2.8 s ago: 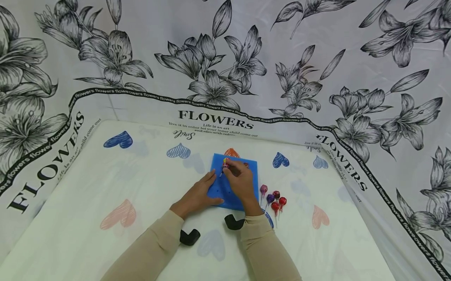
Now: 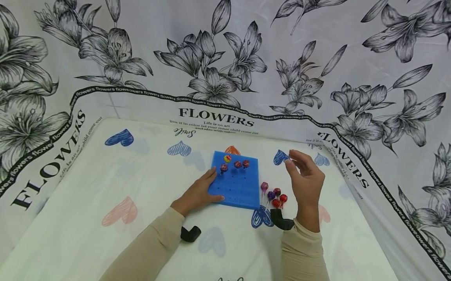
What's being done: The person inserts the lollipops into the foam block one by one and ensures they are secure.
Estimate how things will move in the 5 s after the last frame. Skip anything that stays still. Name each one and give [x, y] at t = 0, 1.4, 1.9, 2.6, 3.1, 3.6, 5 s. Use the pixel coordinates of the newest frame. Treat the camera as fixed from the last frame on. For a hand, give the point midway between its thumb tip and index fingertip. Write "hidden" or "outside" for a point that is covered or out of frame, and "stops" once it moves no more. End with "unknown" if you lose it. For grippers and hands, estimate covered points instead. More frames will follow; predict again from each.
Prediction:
pink lollipop: [264, 186] [264, 186] [265, 186] [276, 177] [289, 170] [294, 167] [246, 165]
right hand: [286, 157] [267, 176] [261, 181] [272, 174] [288, 166] [294, 165] [243, 164]

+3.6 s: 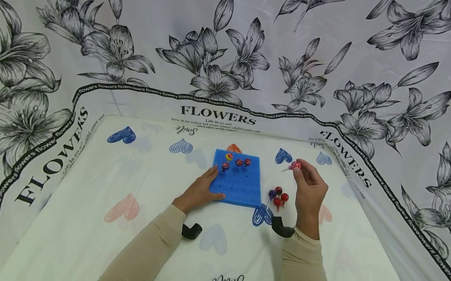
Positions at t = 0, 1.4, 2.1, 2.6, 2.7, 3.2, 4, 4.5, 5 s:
pink lollipop: [296, 165] [247, 163] [240, 167] stops
right hand: [296, 163] [244, 163] [237, 166] [233, 168] [233, 169] [249, 166] [302, 170] [287, 176] [277, 184]

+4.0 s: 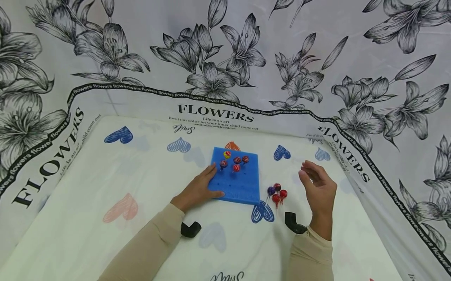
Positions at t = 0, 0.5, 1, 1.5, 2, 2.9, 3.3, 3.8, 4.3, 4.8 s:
dark red lollipop: [277, 187] [277, 187] [277, 187] [278, 187] [284, 181] [303, 165] [303, 164] [279, 158] [266, 159] [255, 164]
right hand: [299, 167] [285, 173] [275, 182] [274, 184] [280, 178] [303, 166] [303, 164] [278, 158] [264, 158] [252, 163]

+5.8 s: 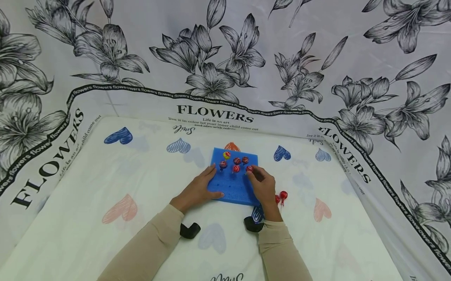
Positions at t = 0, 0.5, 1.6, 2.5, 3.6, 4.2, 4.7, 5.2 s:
bright red lollipop: [283, 195] [283, 195] [283, 195] [283, 195] [321, 182] [350, 178] [357, 177] [335, 175]
right hand: [245, 169] [257, 168] [298, 171] [281, 189] [319, 179] [350, 176] [353, 176] [332, 175]

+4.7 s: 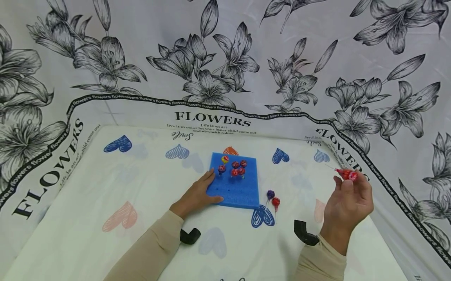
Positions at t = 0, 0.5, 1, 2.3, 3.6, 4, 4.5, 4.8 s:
bright red lollipop: [351, 176] [329, 175] [297, 170] [225, 180] [221, 182] stops
right hand: [349, 175] [327, 175] [294, 169] [220, 180] [220, 180] [239, 173] [261, 170] [277, 171]

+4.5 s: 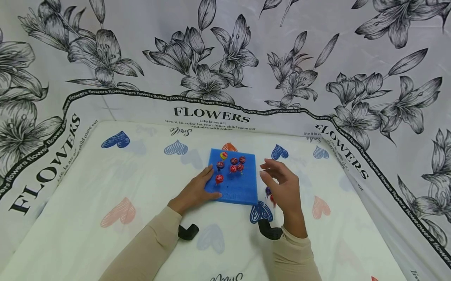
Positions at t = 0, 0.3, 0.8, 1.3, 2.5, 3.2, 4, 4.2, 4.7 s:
purple lollipop: [268, 190] [268, 190] [268, 190] [268, 190] [286, 179] [314, 168] [324, 165] [321, 169] [299, 171]
right hand: [260, 167] [275, 168] [287, 168] [271, 179] [282, 177] [313, 165] [325, 165] [321, 167] [297, 169]

